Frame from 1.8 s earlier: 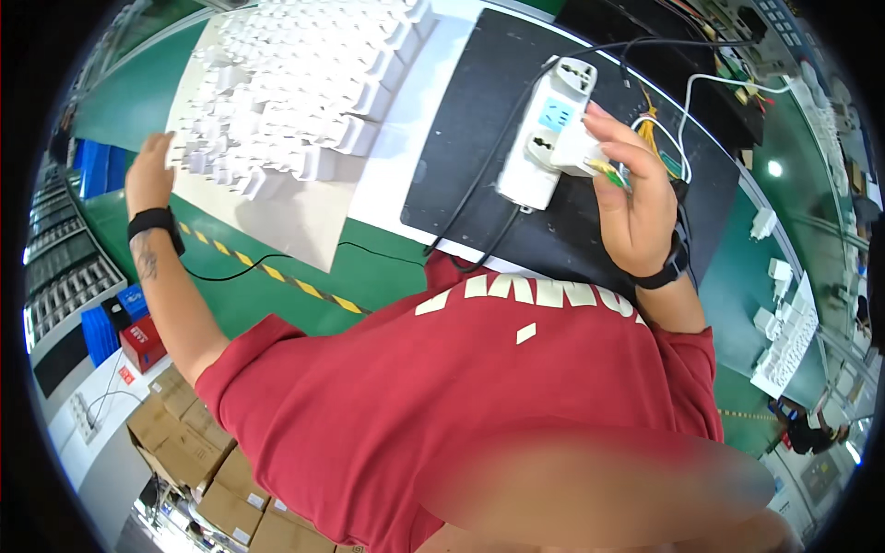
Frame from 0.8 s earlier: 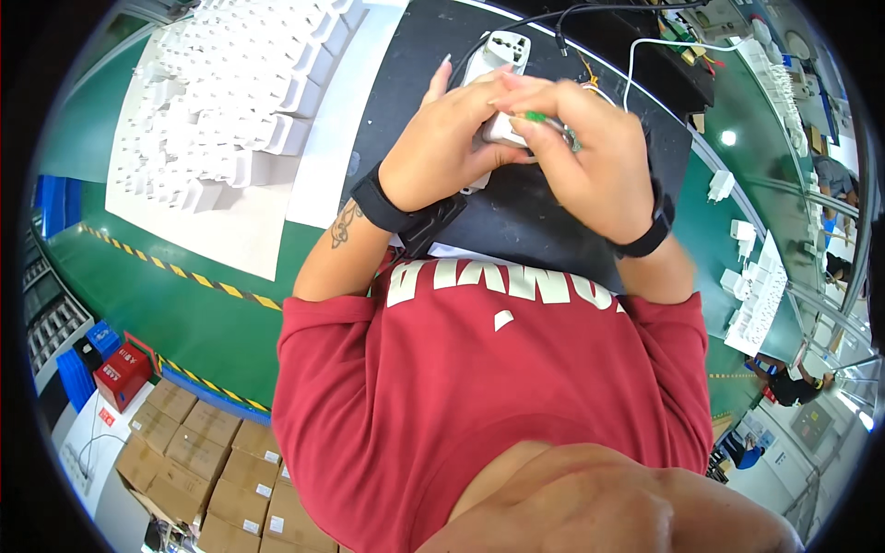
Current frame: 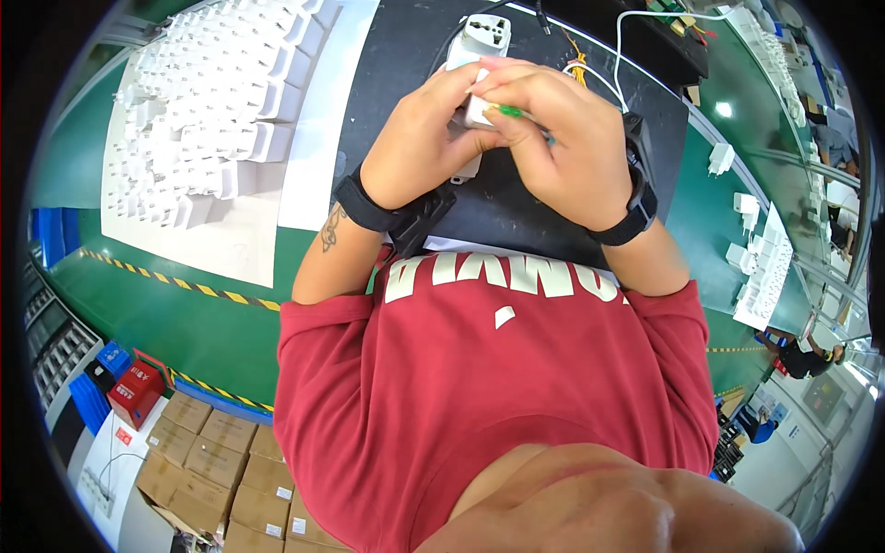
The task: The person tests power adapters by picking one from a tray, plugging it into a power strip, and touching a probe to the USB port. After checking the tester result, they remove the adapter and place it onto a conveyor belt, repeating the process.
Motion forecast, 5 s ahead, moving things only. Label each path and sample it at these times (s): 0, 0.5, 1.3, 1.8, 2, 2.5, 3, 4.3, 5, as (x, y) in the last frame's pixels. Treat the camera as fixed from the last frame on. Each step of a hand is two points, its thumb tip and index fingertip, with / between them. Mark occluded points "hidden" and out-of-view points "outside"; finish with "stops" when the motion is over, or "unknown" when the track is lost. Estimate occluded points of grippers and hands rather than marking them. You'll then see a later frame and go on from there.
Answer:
white USB power adapter: (483, 109) (494, 104) (500, 112) (506, 108) (508, 107) (507, 107) (505, 104) (470, 88) (505, 100)
white USB power adapter: (720, 158) (720, 158) (720, 158) (720, 158) (720, 158) (720, 158) (720, 158) (720, 158) (574, 6)
green LED USB test probe with cable: (509, 111) (653, 96) (524, 118) (507, 122) (507, 119) (504, 122) (517, 125) (480, 118) (480, 118)
left hand: (504, 138)/(496, 67) (506, 145)/(500, 82) (513, 150)/(510, 89) (506, 136)/(515, 84) (511, 139)/(516, 84) (518, 143)/(515, 82) (517, 143)/(513, 82) (476, 123)/(473, 58) (457, 8)/outside
right hand: (505, 110)/(495, 101) (641, 100)/(641, 64) (519, 123)/(511, 107) (528, 120)/(512, 106) (526, 120)/(515, 110) (527, 122)/(511, 110) (521, 129)/(512, 120) (641, 114)/(670, 92) (553, 28)/outside

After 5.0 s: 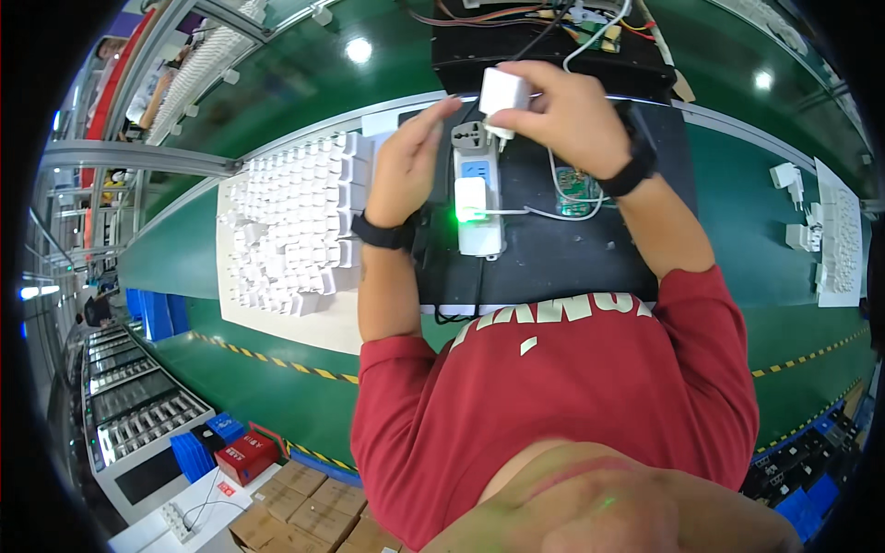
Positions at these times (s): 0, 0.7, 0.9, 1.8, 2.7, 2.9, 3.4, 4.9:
white USB power adapter: (470, 196) (470, 196) (470, 196) (472, 201) (479, 203) (484, 204) (483, 198) (242, 284)
white USB power adapter: (503, 94) (469, 125) stops
green LED USB test probe with cable: (469, 214) (469, 214) (474, 215) (489, 91) (485, 106) (486, 114) (481, 110) (496, 106)
left hand: (437, 132)/(451, 104) (448, 152)/(448, 94) (456, 223)/(466, 158) (488, 260)/(485, 172) (501, 234)/(493, 176) (500, 238)/(492, 176) (501, 233)/(490, 171) (235, 295)/(235, 276)
right hand: (502, 118)/(502, 71) (514, 132)/(492, 90) (490, 234)/(470, 199) (478, 98)/(473, 100) (469, 115)/(469, 109) (473, 121)/(467, 113) (471, 118)/(467, 113) (494, 106)/(482, 103)

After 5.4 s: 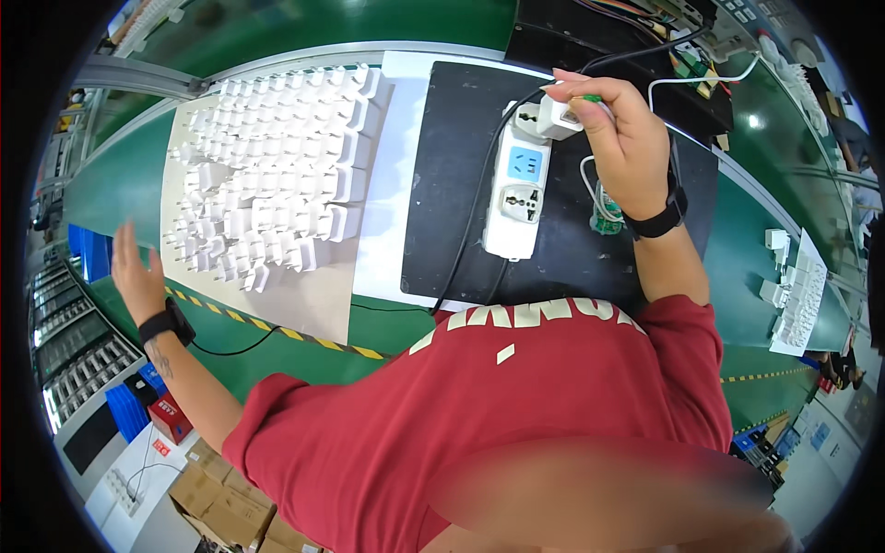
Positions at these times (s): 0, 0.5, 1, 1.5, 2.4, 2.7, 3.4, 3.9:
white USB power adapter: (559, 118) (559, 118) (553, 116) (544, 119) (558, 107) (540, 96) (563, 106) (563, 106)
white USB power adapter: (776, 239) (776, 239) (776, 239) (776, 239) (776, 239) (776, 239) (781, 211) (664, 212)
green LED USB test probe with cable: (590, 100) (584, 107) (574, 110) (562, 117) (588, 126) (581, 123) stops
left hand: (144, 247)/(127, 213) (489, 178)/(470, 114) (571, 142)/(565, 93) (571, 136)/(564, 99) (552, 135)/(548, 79) (538, 129)/(532, 81) (472, 146)/(431, 72) (526, 236)/(541, 203)
right hand: (574, 101)/(562, 85) (566, 102)/(560, 90) (564, 105)/(555, 93) (551, 111)/(543, 103) (565, 119)/(564, 86) (651, 179)/(696, 134) (785, 224)/(780, 196) (660, 204)/(650, 169)

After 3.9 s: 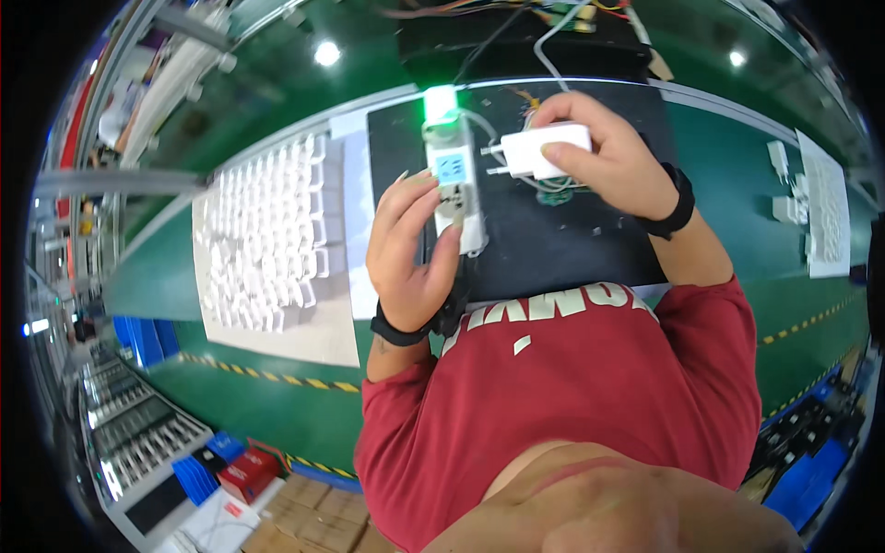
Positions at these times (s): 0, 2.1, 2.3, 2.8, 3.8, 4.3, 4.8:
white USB power adapter: (441, 105) (441, 105) (441, 105) (455, 101) (228, 345) (229, 314) hidden
white USB power adapter: (545, 151) (452, 200) stops
green LED USB test probe with cable: (442, 115) (467, 183) (468, 193) (480, 205) (489, 197) (493, 195) (483, 201)
left hand: (447, 225)/(435, 192) (465, 227)/(455, 162) (450, 223)/(449, 161) (473, 130)/(466, 83) (234, 353)/(223, 339) (245, 321)/(215, 303) (353, 276)/(298, 232)
right hand: (555, 148)/(536, 122) (453, 196)/(447, 188) (454, 199)/(446, 190) (466, 208)/(454, 200) (467, 196)/(458, 191) (468, 193)/(465, 194) (464, 211)/(450, 198)

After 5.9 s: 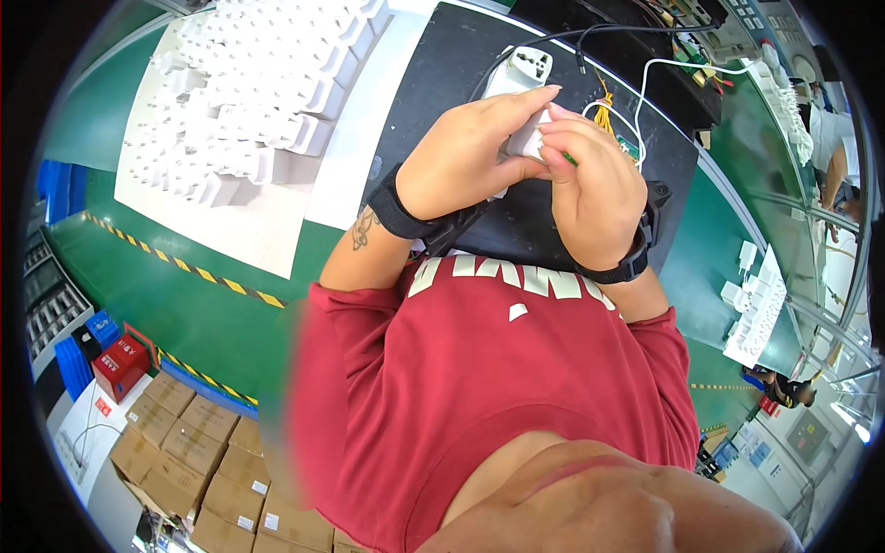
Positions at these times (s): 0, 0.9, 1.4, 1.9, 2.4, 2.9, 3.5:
white USB power adapter: (530, 137) (539, 131) (538, 128) (526, 144) (513, 142) (511, 140) (531, 141)
green LED USB test probe with cable: (567, 158) (541, 162) (545, 162) (533, 169) (527, 164) (522, 164) (609, 150)
left hand: (536, 164)/(560, 89) (524, 163)/(538, 79) (528, 166)/(533, 82) (513, 165)/(520, 81) (500, 164)/(512, 80) (503, 160)/(513, 81) (528, 177)/(540, 110)
right hand: (538, 149)/(547, 138) (526, 150)/(521, 151) (528, 150)/(508, 146) (523, 159)/(512, 156) (520, 161)/(520, 133) (515, 159)/(518, 145) (596, 157)/(596, 140)

